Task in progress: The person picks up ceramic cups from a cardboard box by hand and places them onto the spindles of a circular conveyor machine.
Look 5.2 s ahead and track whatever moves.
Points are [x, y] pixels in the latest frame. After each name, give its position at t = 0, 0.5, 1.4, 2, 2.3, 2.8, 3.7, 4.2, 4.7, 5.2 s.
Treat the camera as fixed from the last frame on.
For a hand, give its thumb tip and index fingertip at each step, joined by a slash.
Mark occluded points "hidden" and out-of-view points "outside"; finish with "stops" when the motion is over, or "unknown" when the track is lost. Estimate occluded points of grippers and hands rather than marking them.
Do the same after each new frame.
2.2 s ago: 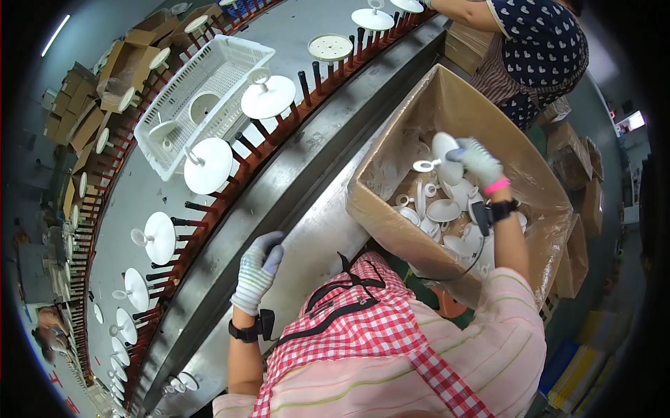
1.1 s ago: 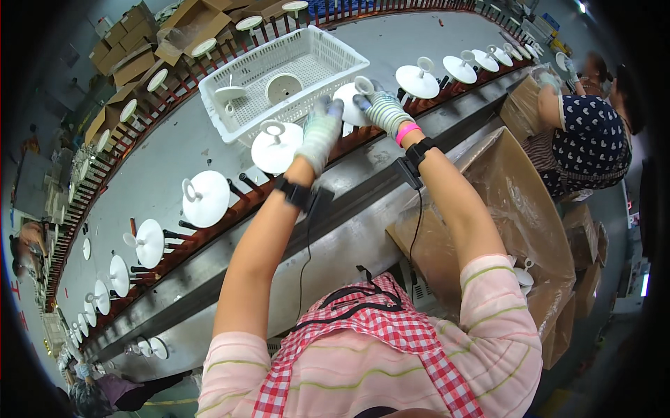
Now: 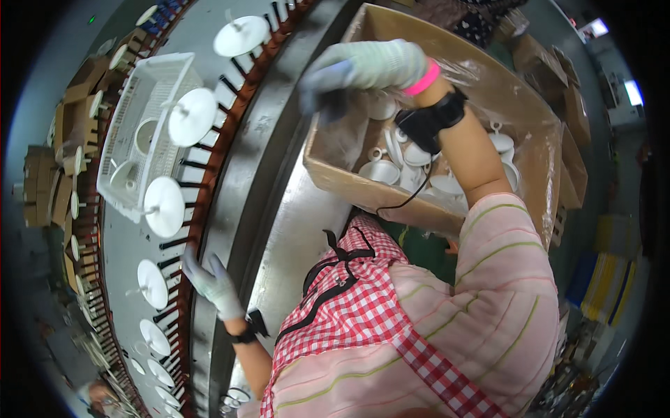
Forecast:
white ceramic lid with ring handle: hidden hidden [362, 165] [368, 132] [379, 132] [403, 139] [394, 102] [374, 58] [267, 48] [267, 82]
left hand: [207, 252]/[187, 245] [229, 289]/[215, 279] [279, 223]/[276, 205] [228, 94]/[237, 91] [204, 100]/[212, 98] [212, 142]/[204, 144] [256, 98]/[216, 98] [243, 158]/[204, 147] [264, 190]/[236, 182] [242, 69]/[235, 72]
right hand: [304, 95]/[304, 113] [355, 141]/[357, 137] [368, 136]/[349, 106] [385, 104]/[383, 85] [396, 106]/[391, 84] [421, 113]/[411, 90] [405, 74]/[383, 78] [369, 32]/[356, 38] [262, 39]/[260, 29] [254, 66]/[243, 60]

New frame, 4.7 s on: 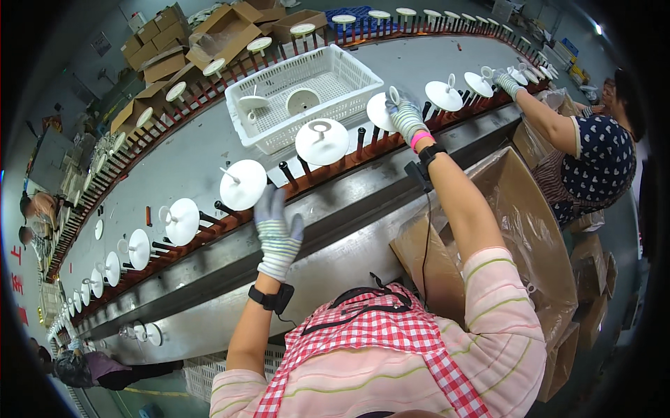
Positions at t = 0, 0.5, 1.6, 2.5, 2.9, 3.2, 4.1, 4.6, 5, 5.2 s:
white ceramic lid with ring handle: [385, 111] [362, 135] [246, 171] [179, 197] [163, 214] [155, 225] [91, 306] stops
white ceramic lid with ring handle: hidden hidden hidden hidden [454, 232] [449, 247] [442, 306] [442, 214] [392, 116] [381, 116]
left hand: [294, 212]/[281, 187] [356, 111]/[348, 109] [223, 159]/[226, 154] [160, 193]/[159, 196] [150, 212]/[149, 212] [148, 228]/[143, 229] [311, 108]/[308, 106] [265, 146]/[265, 129] [228, 187]/[221, 179] [267, 246]/[265, 237]
right hand: [387, 101]/[391, 93] [365, 117]/[361, 105] [440, 139]/[396, 144] [456, 226]/[462, 219] [462, 232]/[468, 225] [459, 242]/[462, 242] [472, 277]/[463, 270] [476, 186]/[471, 184] [403, 95]/[411, 96] [386, 95]/[396, 94]

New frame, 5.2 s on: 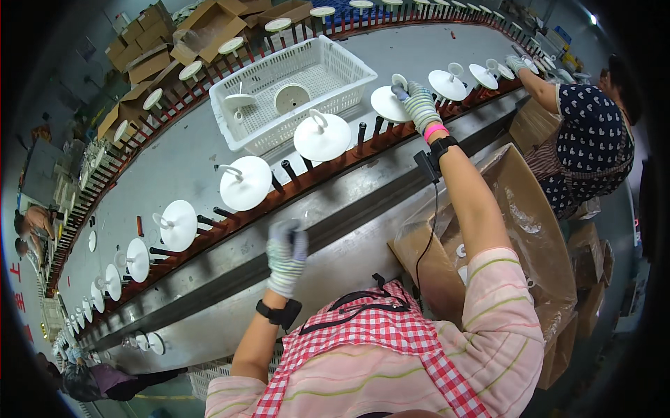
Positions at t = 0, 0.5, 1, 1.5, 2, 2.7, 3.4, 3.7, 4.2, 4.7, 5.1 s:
white ceramic lid with ring handle: [392, 103] [390, 120] [383, 141] [339, 156] [235, 185] [207, 290] stops
white ceramic lid with ring handle: hidden hidden hidden hidden [493, 233] [501, 205] [410, 100] [389, 117] [372, 133] [311, 143] [279, 152]
left hand: [296, 226]/[293, 217] [382, 105]/[371, 101] [372, 114]/[361, 115] [327, 136]/[315, 130] [201, 181]/[201, 173] [460, 234]/[450, 193] [415, 160]/[403, 149] [370, 89]/[366, 100] [347, 96]/[337, 114] [275, 127]/[274, 114] [255, 136]/[241, 137]
right hand: [393, 85]/[400, 85] [408, 107]/[407, 100] [371, 108]/[370, 99] [419, 157]/[406, 155] [479, 222]/[481, 221] [524, 195]/[506, 170] [410, 86]/[413, 84] [387, 104]/[392, 94] [357, 119]/[354, 107] [507, 131]/[478, 134] [496, 257]/[493, 247]

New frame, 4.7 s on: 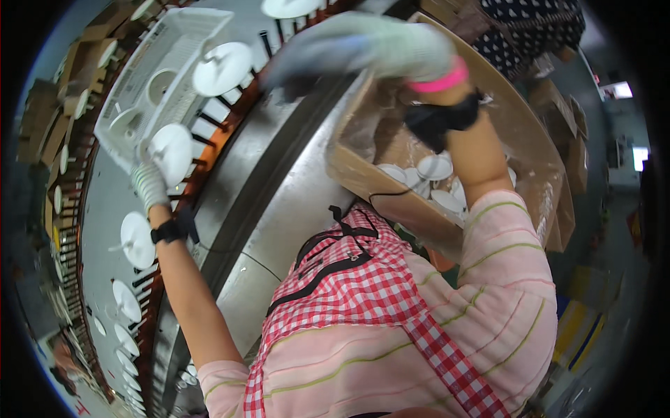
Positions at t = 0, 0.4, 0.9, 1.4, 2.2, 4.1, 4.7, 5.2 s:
white ceramic lid with ring handle: [171, 155] [149, 180] [120, 351] [120, 351] [120, 351] [120, 351] [120, 351] hidden
white ceramic lid with ring handle: hidden [433, 169] [419, 123] [301, 146] [275, 21] [165, 163] [136, 206] [122, 336]
white ceramic lid with ring handle: hidden [419, 184] [419, 184] hidden hidden hidden [366, 193] [211, 128]
left hand: [146, 153]/[141, 141] [134, 171]/[129, 174] [214, 185]/[192, 160] [278, 154]/[280, 128] [216, 234]/[223, 223] [143, 190]/[134, 182] [132, 217]/[122, 215] [185, 217]/[168, 203]
right hand: [295, 66]/[275, 84] [442, 176]/[436, 164] [450, 109]/[424, 95] [296, 159]/[270, 112] [278, 6]/[299, 1] [378, 112]/[372, 129] [376, 186]/[379, 182] [319, 69]/[314, 55]

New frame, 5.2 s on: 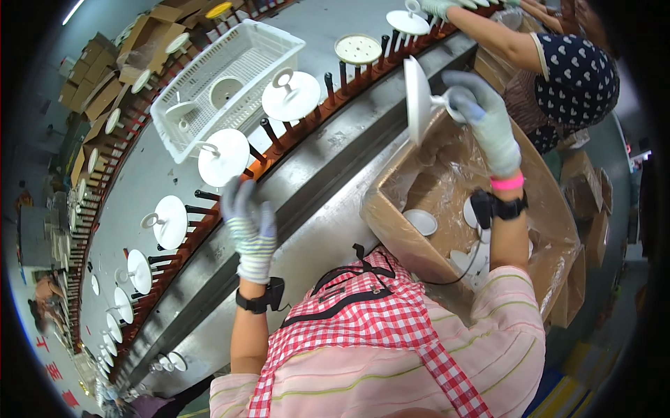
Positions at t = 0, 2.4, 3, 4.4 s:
white ceramic lid with ring handle: [418, 100] [197, 181] [136, 299] [136, 299]
white ceramic lid with ring handle: [419, 223] [457, 168] [382, 169] [283, 108]
left hand: [264, 202]/[249, 181] [235, 172]/[219, 167] [373, 176]/[373, 151] [242, 80]/[246, 91]
right hand: [458, 92]/[448, 79] [459, 183]/[455, 173] [391, 184]/[379, 129] [261, 87]/[265, 80]

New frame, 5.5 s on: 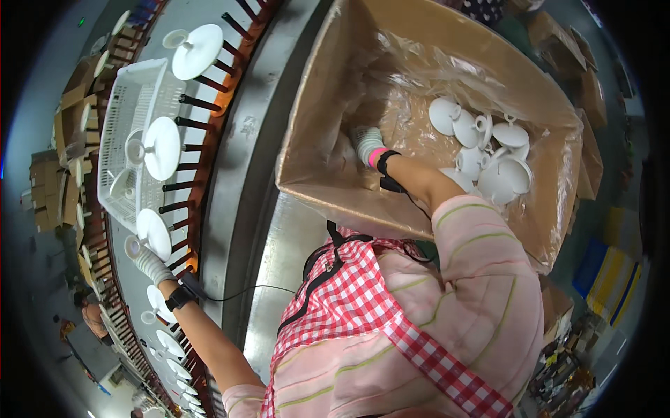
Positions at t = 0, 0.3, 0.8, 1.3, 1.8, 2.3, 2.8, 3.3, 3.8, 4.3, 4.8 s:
white ceramic lid with ring handle: [153, 234] [156, 253] [160, 290] [149, 312] [149, 312] [149, 312] [149, 312] [149, 312] [149, 312] hidden hidden
white ceramic lid with ring handle: [467, 127] [467, 127] [467, 127] [467, 127] [466, 119] [443, 117] [117, 249] [147, 252] [152, 275] [146, 308] [140, 321]
left hand: [134, 233]/[135, 233] [137, 263]/[135, 259] [146, 300]/[147, 296] [219, 291]/[216, 287] [222, 260]/[219, 254] [235, 285]/[236, 280] [127, 254]/[130, 242] [131, 240]/[135, 239] [146, 269]/[143, 266] [138, 312]/[136, 309] [149, 304]/[142, 309]

